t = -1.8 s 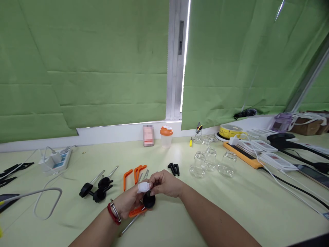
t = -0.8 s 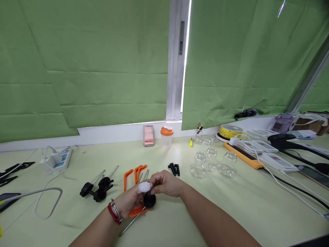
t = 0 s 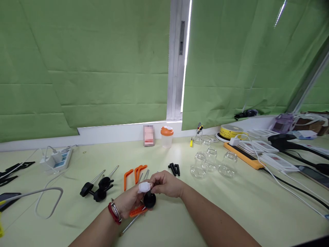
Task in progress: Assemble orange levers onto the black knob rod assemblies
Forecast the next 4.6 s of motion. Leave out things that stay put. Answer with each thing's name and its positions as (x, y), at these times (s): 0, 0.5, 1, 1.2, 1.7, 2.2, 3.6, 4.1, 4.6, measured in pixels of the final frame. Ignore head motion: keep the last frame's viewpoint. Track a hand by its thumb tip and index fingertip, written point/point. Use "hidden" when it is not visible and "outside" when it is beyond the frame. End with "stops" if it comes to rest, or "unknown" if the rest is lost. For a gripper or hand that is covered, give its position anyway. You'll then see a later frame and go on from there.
right hand: (151, 193)/(150, 189) (151, 193)/(151, 189) (152, 194)/(149, 189) (152, 195)/(150, 189) (153, 197)/(152, 189) (152, 200)/(149, 189) stops

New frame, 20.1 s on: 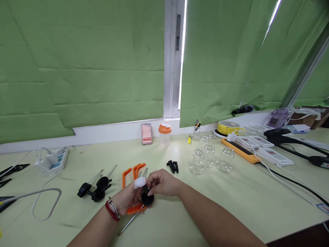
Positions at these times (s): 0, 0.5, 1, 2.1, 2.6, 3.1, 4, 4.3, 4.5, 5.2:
black knob rod assembly with orange lever: (144, 201) (145, 201) (145, 201) (145, 201) (147, 186) (148, 180) (152, 152) (152, 155) stops
left hand: (147, 179)/(152, 191) (147, 178)/(150, 192) (146, 178)/(151, 190) (143, 175)/(152, 192) (145, 174)/(152, 171) unknown
right hand: (148, 198)/(149, 188) (149, 199)/(148, 190) (149, 198)/(148, 189) (147, 195)/(147, 187) (150, 172)/(150, 181) (148, 169)/(151, 186) (160, 155)/(161, 156) (160, 158)/(160, 158) (158, 161)/(159, 157) (158, 160)/(157, 158)

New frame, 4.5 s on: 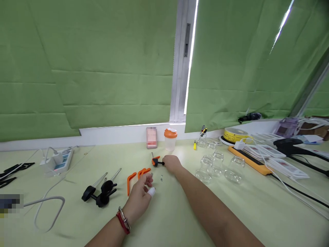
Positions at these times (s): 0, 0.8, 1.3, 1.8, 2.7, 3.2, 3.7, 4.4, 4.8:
black knob with metal rod: (108, 185) (112, 182) (114, 181) (114, 179) (122, 170) (130, 173) (144, 184) (147, 185) (149, 185)
orange L-shaped lever: (146, 171) (146, 171) (142, 175) (142, 174) (142, 173) (155, 171) (175, 173) (172, 176) (172, 178)
left hand: (153, 188)/(154, 179) (123, 172)/(124, 170) (112, 182)/(108, 183) (113, 180)/(109, 183) (124, 171)/(121, 171) (131, 174)/(129, 171) (147, 186)/(147, 181) (151, 189)/(151, 185) (154, 190)/(153, 181)
right hand: (163, 166)/(164, 162) (164, 166)/(162, 163) (139, 178)/(143, 181) (141, 183)/(143, 179) (142, 182)/(142, 180) (156, 170)/(157, 173) (172, 174)/(172, 178) (170, 180)/(171, 182) (169, 181)/(170, 184)

